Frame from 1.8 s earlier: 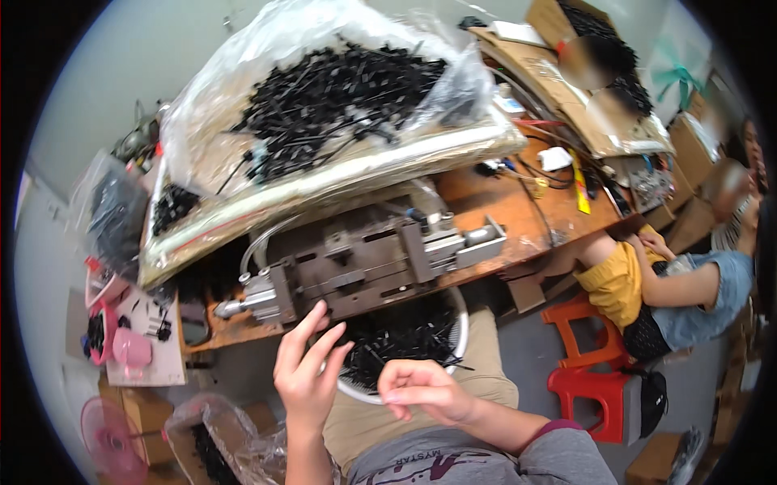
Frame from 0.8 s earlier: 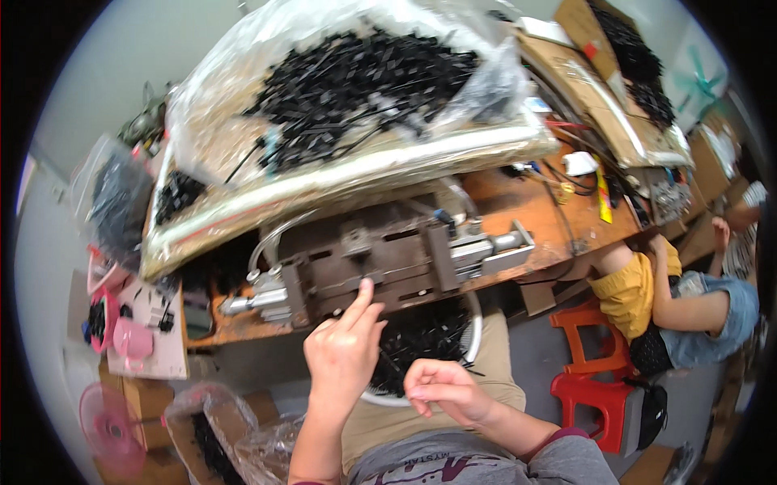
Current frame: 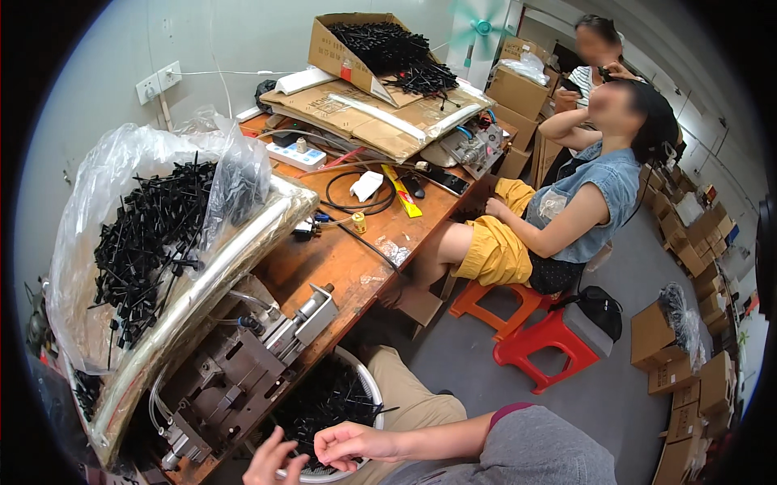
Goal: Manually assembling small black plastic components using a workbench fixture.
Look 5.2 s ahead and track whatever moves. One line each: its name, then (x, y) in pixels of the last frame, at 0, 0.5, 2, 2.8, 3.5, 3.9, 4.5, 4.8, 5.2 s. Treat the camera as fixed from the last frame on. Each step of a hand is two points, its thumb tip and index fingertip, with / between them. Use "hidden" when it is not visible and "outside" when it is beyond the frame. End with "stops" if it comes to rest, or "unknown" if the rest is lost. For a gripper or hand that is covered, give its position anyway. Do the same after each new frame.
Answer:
left hand: (300, 456)/(289, 443) (330, 469)/(324, 457) (294, 458)/(270, 450) (300, 470)/(270, 467) (301, 471)/(273, 469) (303, 471)/(275, 470) (300, 473)/(279, 471) (278, 461)/(261, 458) (264, 459)/(253, 453)
right hand: (320, 455)/(324, 461) (323, 448)/(326, 455) (356, 451)/(320, 435) (317, 441)/(287, 420) (385, 407)/(385, 406) (380, 405)/(378, 403) (370, 363)/(370, 350) (377, 380)/(384, 372) (372, 353)/(371, 348)

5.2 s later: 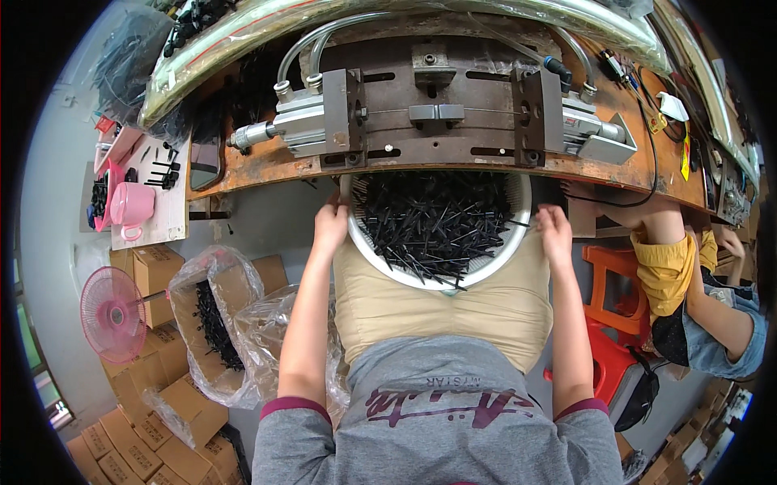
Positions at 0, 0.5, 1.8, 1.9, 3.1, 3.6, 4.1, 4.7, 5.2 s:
white round basket of black parts: (437, 222) (436, 225) (437, 206) stops
small bunch of black plastic stems: hidden hidden hidden hidden hidden (510, 126) (593, 119) (566, 178) (542, 187)
black plastic stem with cap: hidden hidden hidden hidden hidden hidden (456, 142) (441, 111) (442, 111)
left hand: (345, 202)/(338, 189) (354, 221)/(343, 207) (396, 265)/(392, 236) (401, 267)/(397, 240) (430, 279)/(434, 265) (459, 217)/(471, 176) (465, 235)/(467, 198) (443, 184)/(445, 161) (444, 184)/(445, 164)
right hand: (539, 213)/(540, 208) (529, 218)/(526, 226) outside outside unknown

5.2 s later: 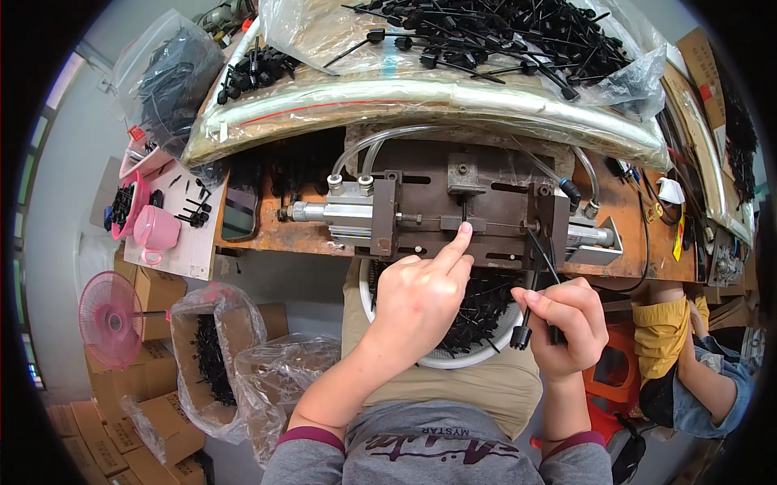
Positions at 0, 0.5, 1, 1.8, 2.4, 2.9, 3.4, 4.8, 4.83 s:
small bunch of black plastic stems: (540, 297) (527, 276) (549, 286) (537, 283) (565, 256) (559, 278) (539, 269) (464, 217) (465, 217)
black plastic stem with cap: (465, 216) (461, 272) hidden hidden hidden hidden hidden hidden hidden
black plastic stem with cap: hidden (493, 293) (464, 216) (464, 230) hidden hidden hidden hidden hidden
left hand: (459, 281)/(461, 265) (481, 336)/(490, 302) (459, 282)/(462, 266) (486, 321)/(491, 281) (459, 289)/(463, 266) (457, 281)/(461, 263) (457, 281)/(461, 264) (424, 362)/(427, 346) (424, 362)/(428, 346)
right hand: (516, 296)/(530, 294) (509, 298)/(511, 282) (539, 296)/(535, 282) (516, 302)/(523, 302) (535, 305)/(545, 272) (522, 297)/(545, 285) (505, 306)/(517, 290) (471, 282)/(465, 263) (471, 281)/(466, 263)

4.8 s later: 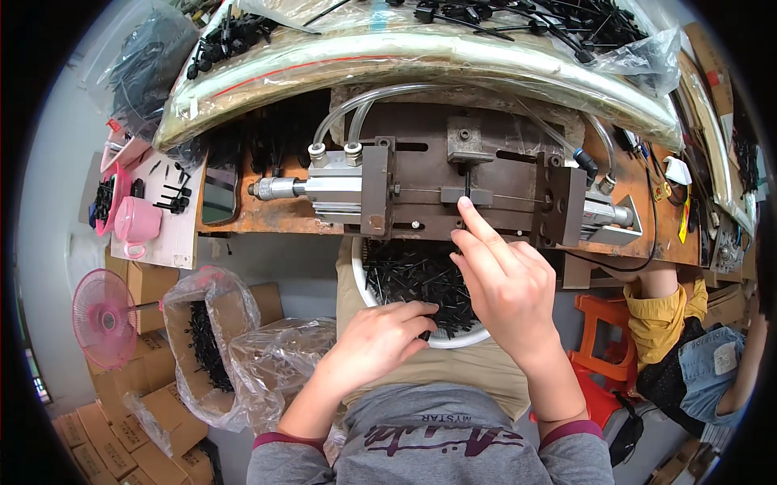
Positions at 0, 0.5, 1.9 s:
small bunch of black plastic stems: (467, 188) (477, 234) (496, 329)
left hand: (424, 346)/(428, 329) (443, 321)/(445, 283) (466, 382)/(474, 362)
right hand: (475, 260)/(469, 240) (462, 302)/(466, 280) (528, 282)/(507, 294)

